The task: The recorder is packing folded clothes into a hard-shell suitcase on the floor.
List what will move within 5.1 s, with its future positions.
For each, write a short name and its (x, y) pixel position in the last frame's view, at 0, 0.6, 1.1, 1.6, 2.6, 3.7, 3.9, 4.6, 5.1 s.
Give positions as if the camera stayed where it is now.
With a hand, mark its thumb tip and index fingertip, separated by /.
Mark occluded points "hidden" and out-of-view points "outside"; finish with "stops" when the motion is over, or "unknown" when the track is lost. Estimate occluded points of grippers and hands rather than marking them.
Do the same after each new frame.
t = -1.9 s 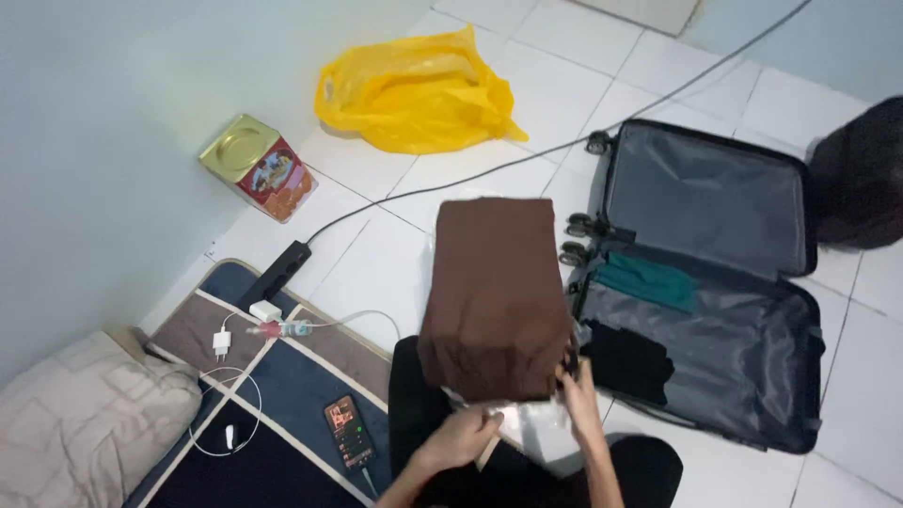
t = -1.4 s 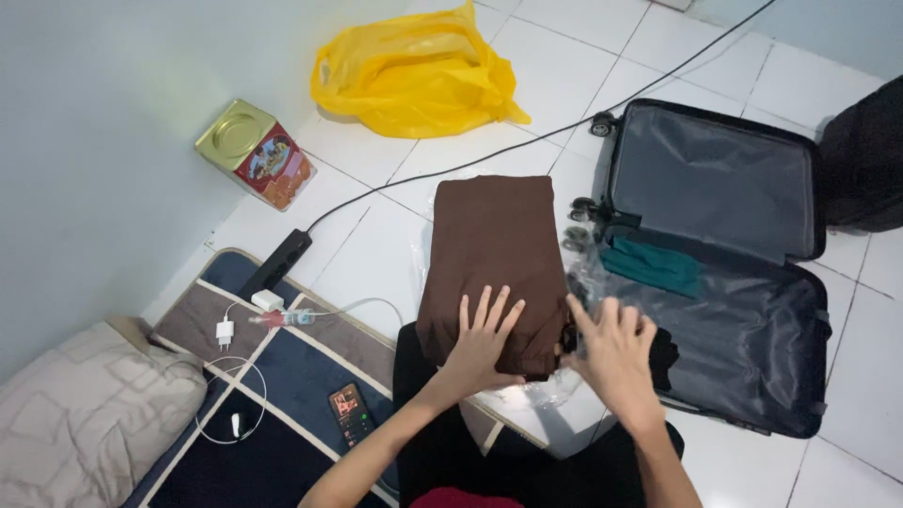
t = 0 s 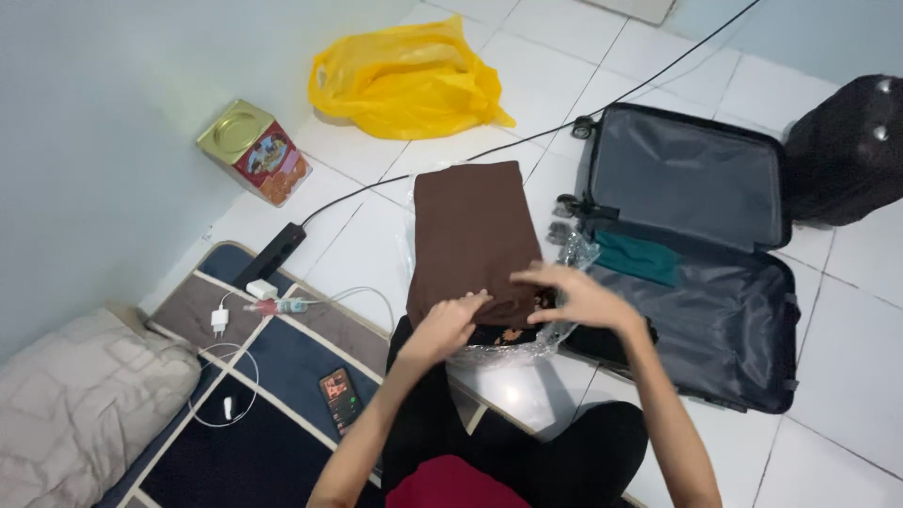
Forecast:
dark brown garment: (473, 244) (496, 273) (489, 288) (495, 308) (503, 315) (705, 370) (711, 361) (730, 346) (716, 340)
left hand: (475, 325)/(485, 294) (479, 219)/(460, 175) (461, 237)/(471, 218) (475, 361)/(490, 342) (470, 311)/(434, 272) (667, 328)/(659, 312) (676, 340)/(664, 325) (706, 319)/(669, 297) (693, 326)/(673, 325)
right hand: (528, 324)/(513, 276) (504, 198)/(506, 184) (527, 231)/(521, 215) (553, 349)/(525, 326) (532, 303)/(541, 261) (735, 399)/(735, 391) (737, 393)/(747, 379) (715, 378)/(726, 387) (714, 367)/(773, 377)

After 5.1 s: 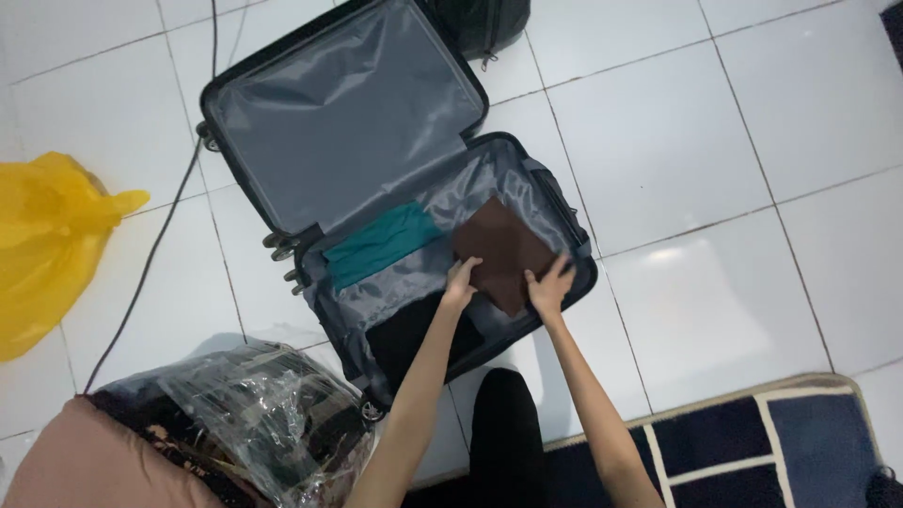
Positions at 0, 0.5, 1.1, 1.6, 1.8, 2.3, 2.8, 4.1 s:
dark brown garment: (504, 254) (513, 254) (498, 212) (498, 208) (500, 209) (485, 204) stops
tan garment: (106, 466) (106, 466) (106, 466) (106, 466) (106, 466) (106, 466) (106, 466) (114, 503)
left hand: (480, 254)/(472, 253) (485, 254)/(475, 255) (477, 241)/(485, 228) (494, 248)/(483, 245) (499, 271)/(490, 259) (495, 330)/(484, 304) (323, 480)/(281, 452) outside
right hand: (523, 269)/(564, 243) (518, 275)/(537, 280) (530, 211)/(543, 188) (516, 238)/(519, 242) (516, 235)/(514, 234) (485, 302)/(489, 284) (318, 455)/(303, 421) (235, 492)/(178, 476)

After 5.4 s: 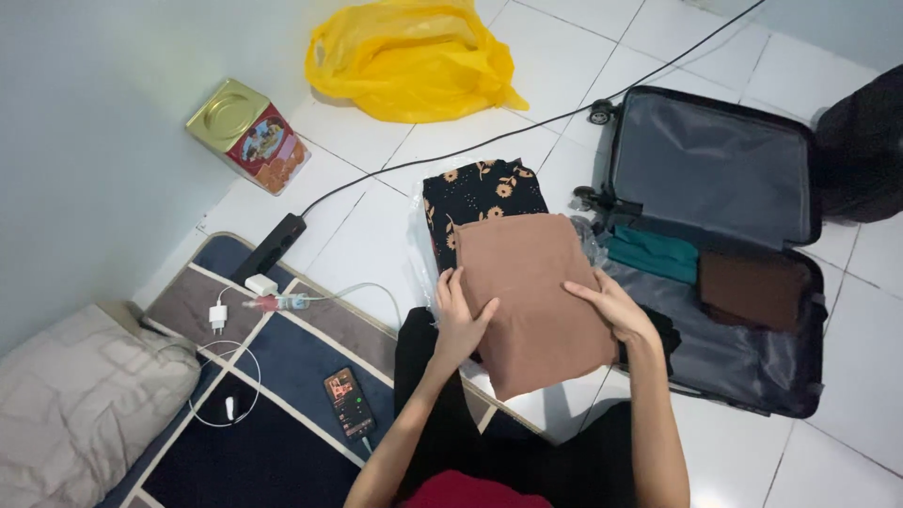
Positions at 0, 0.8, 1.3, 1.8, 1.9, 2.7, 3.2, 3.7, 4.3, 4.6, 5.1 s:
tan garment: (533, 301) (540, 255) (550, 301) (566, 291) (567, 294) (745, 338) (730, 336) (729, 344) (730, 346) (723, 352) (725, 356)
left hand: (497, 302)/(458, 268) (496, 264)/(470, 238) (502, 288)/(486, 272) (527, 291)/(495, 259) (524, 293)/(494, 261) (687, 337)/(685, 306) (683, 342)/(671, 314) (690, 359)/(697, 315) (682, 365)/(686, 330) (683, 371)/(680, 333) (677, 373)/(667, 333)
right hand: (569, 281)/(582, 267) (592, 284)/(598, 251) (594, 320)/(598, 307) (602, 322)/(607, 310) (611, 319)/(616, 306) (750, 351)/(759, 340) (737, 356)/(760, 343) (709, 357)/(722, 326) (719, 353)/(743, 350) (724, 351)/(747, 357) (720, 353)/(736, 356)

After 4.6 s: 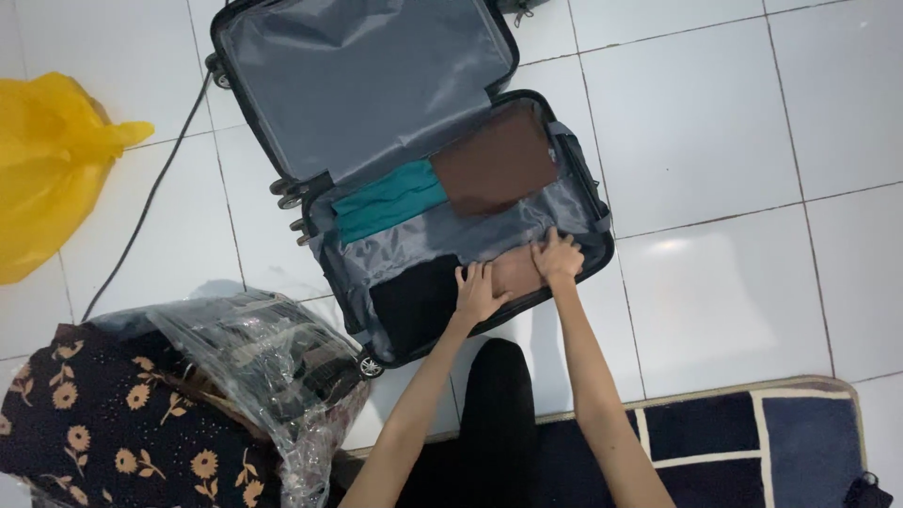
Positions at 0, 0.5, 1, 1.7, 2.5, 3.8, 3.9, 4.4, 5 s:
tan garment: (518, 271) (522, 271) (508, 275) (535, 258) stops
black garment: (416, 302) (416, 302) (416, 302) (416, 302) (416, 302) (408, 301) (408, 300) (399, 341) (428, 389)
clear plastic bag of clothes: (183, 406) (183, 406) (183, 406) (229, 405) (253, 346) (145, 361) stops
left hand: (511, 293)/(488, 259) (510, 295)/(483, 261) (451, 298)/(417, 275) (375, 404)/(361, 385) (313, 441)/(300, 430) (401, 302)/(385, 300) (401, 308)/(390, 300) (382, 325)/(383, 310) (383, 357)/(371, 320)
right hand: (531, 243)/(551, 229) (528, 250)/(545, 233) (520, 252)/(542, 226) (338, 390)/(337, 361) (370, 362)/(362, 370) (419, 313)/(456, 272) (422, 311)/(460, 271) (421, 338)/(432, 288) (451, 377)/(469, 295)

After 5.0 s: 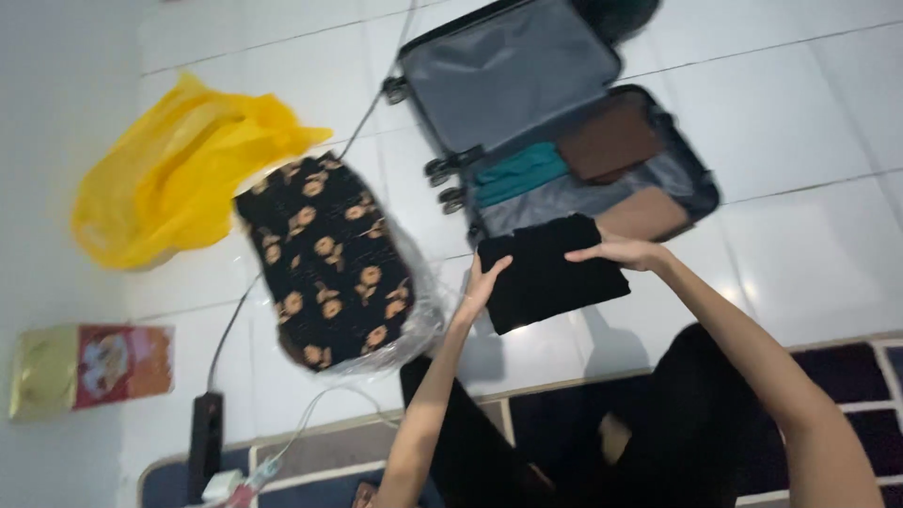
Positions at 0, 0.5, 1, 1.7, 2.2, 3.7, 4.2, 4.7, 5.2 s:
black garment: (552, 272) (673, 286) (704, 283) (684, 274) (677, 285) (671, 292) (670, 282) (666, 279) (654, 266)
left hand: (508, 260)/(493, 244) (630, 263)/(596, 247) (672, 286)/(660, 254) (668, 293)/(654, 264) (682, 360)/(672, 348) (663, 350)/(661, 319) (663, 333)/(661, 299) (659, 315)/(642, 283) (639, 290)/(645, 249)
right hand: (573, 258)/(578, 217) (699, 278)/(688, 245) (714, 288)/(720, 255) (694, 281)/(704, 252) (720, 358)/(693, 342) (674, 338)/(680, 322) (672, 320)/(673, 293) (667, 313)/(668, 278) (665, 298)/(657, 242)

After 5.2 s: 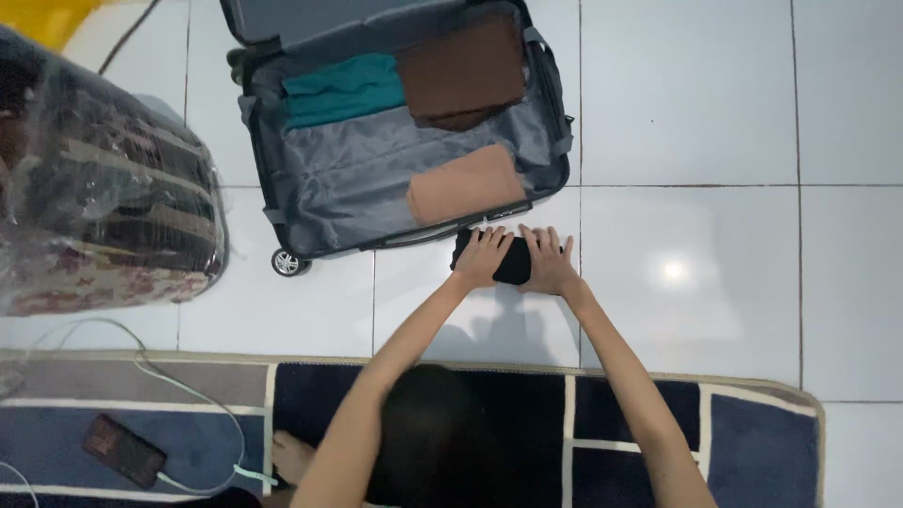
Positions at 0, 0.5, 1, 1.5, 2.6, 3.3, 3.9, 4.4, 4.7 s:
black garment: (508, 258) (433, 242) (354, 195) (348, 220) stops
teal garment: (343, 90) (343, 90) (343, 90) (343, 90) (343, 90) (356, 162) (356, 154) (348, 148) (353, 160)
left hand: (498, 279)/(511, 233) (436, 275)/(436, 219) (362, 236)/(358, 188) (361, 262)/(358, 216) (343, 162)/(337, 145) (322, 139)/(322, 135) (326, 157)/(327, 147) (340, 179)/(334, 149) (348, 175)/(343, 149)
right hand: (519, 293)/(526, 227) (461, 276)/(455, 216) (377, 221)/(380, 175) (363, 218)/(376, 213) (376, 140)/(371, 117) (387, 139)/(393, 140) (390, 144)/(385, 123) (377, 145)/(367, 118) (378, 157)/(370, 137)

